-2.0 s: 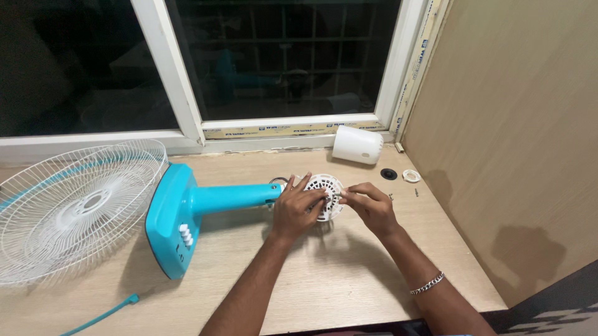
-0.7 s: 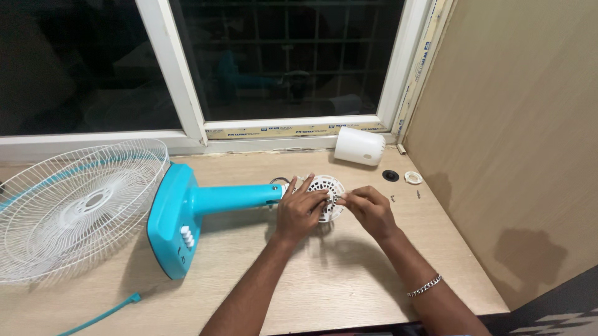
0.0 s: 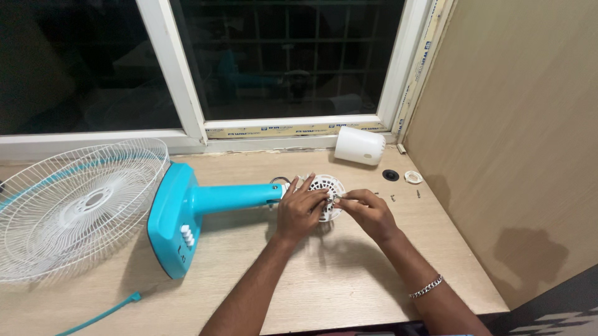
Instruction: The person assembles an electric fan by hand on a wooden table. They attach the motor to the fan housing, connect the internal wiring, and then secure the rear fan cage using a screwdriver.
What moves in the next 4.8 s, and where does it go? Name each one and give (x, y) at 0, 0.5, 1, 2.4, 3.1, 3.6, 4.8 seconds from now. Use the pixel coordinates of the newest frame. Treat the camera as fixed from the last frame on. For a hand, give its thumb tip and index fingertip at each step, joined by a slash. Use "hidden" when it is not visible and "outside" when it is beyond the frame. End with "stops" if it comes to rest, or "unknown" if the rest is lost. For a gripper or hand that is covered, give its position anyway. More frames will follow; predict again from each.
green-handled screwdriver: (337, 197) (339, 197) (343, 195) (340, 198) (351, 201) (364, 183) (342, 199)
right hand: (342, 207)/(341, 199) (344, 207)/(340, 197) (349, 201)/(346, 192) (346, 202)/(348, 196) (351, 205)/(356, 201) (353, 203)/(361, 191) (318, 226)/(339, 176)

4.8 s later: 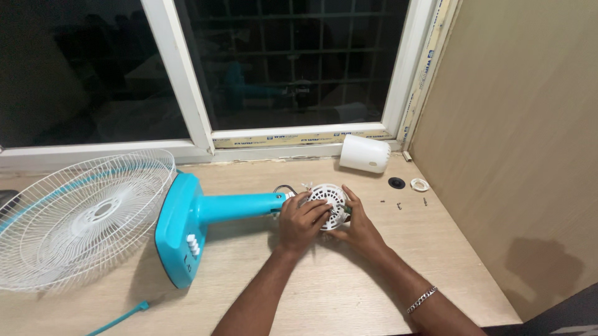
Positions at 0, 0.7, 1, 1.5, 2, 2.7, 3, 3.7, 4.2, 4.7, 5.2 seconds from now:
green-handled screwdriver: (348, 210) (394, 195) (385, 200) (376, 197) (369, 177) (342, 190) (333, 193) (330, 193) (340, 177) (350, 177) (347, 197)
right hand: (325, 237)/(344, 186) (394, 198)/(390, 186) (387, 205)/(385, 200) (385, 200)/(387, 199) (361, 183)/(357, 184) (333, 198)/(333, 196) (328, 197)/(329, 193) (327, 198)/(333, 191) (338, 186)/(337, 169) (344, 183)/(344, 175) (340, 202)/(340, 193)

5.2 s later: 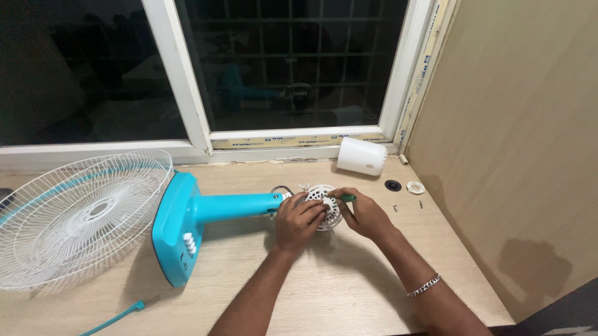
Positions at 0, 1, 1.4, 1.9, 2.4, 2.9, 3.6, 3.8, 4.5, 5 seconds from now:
green-handled screwdriver: (344, 198) (341, 203) (341, 203) hidden hidden hidden (328, 199) hidden hidden hidden
right hand: (336, 203)/(337, 194) (332, 209)/(333, 197) (332, 210)/(331, 196) (331, 208)/(327, 192) (328, 216)/(322, 205) (329, 211)/(322, 205) (327, 216)/(321, 203) (329, 212)/(322, 202) (330, 213)/(323, 200) (327, 215)/(320, 205)

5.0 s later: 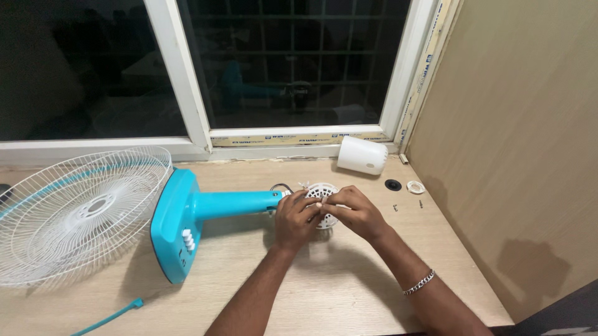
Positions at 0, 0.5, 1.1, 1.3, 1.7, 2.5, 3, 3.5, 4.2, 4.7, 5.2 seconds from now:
green-handled screwdriver: hidden hidden hidden (329, 199) (331, 195) hidden hidden hidden (329, 204) (359, 199) (353, 213)
right hand: (326, 212)/(320, 203) (331, 205)/(324, 193) (329, 203)/(322, 193) (329, 204)/(323, 198) (334, 200)/(328, 189) (326, 205)/(323, 199) (341, 202)/(334, 194) (337, 204)/(337, 202) (326, 204)/(336, 203) (352, 201)/(359, 196) (350, 222)/(354, 214)

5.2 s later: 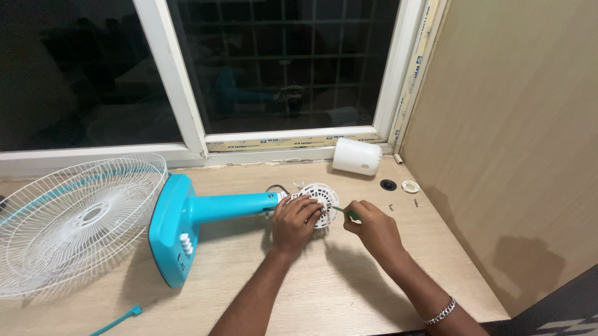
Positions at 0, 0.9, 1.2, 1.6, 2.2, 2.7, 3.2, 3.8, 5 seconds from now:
green-handled screwdriver: (349, 213) (333, 208) (334, 206) (340, 214) (338, 212) (331, 207) (330, 217) (333, 213) (367, 203)
right hand: (345, 222)/(349, 214) (339, 215)/(343, 218) (339, 208)/(343, 202) (342, 222)/(346, 215) (342, 220)/(344, 212) (348, 216)/(340, 210) (334, 213)/(331, 222) (340, 219)/(343, 222) (366, 192)/(361, 194)

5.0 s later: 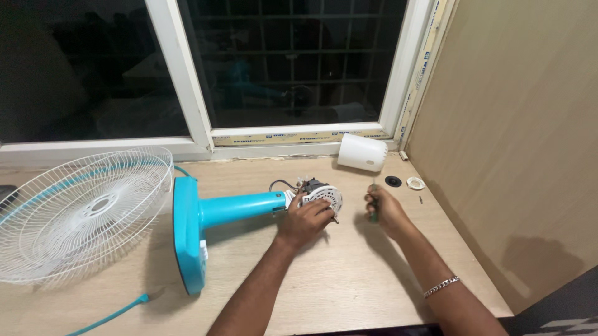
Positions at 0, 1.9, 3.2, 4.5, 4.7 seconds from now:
green-handled screwdriver: (374, 203) (400, 211) (359, 196) (347, 211) (343, 210)
right hand: (372, 192)/(368, 194) (404, 222)/(408, 217) (348, 204)/(347, 203) (334, 216)/(331, 218) (331, 213)/(327, 215)

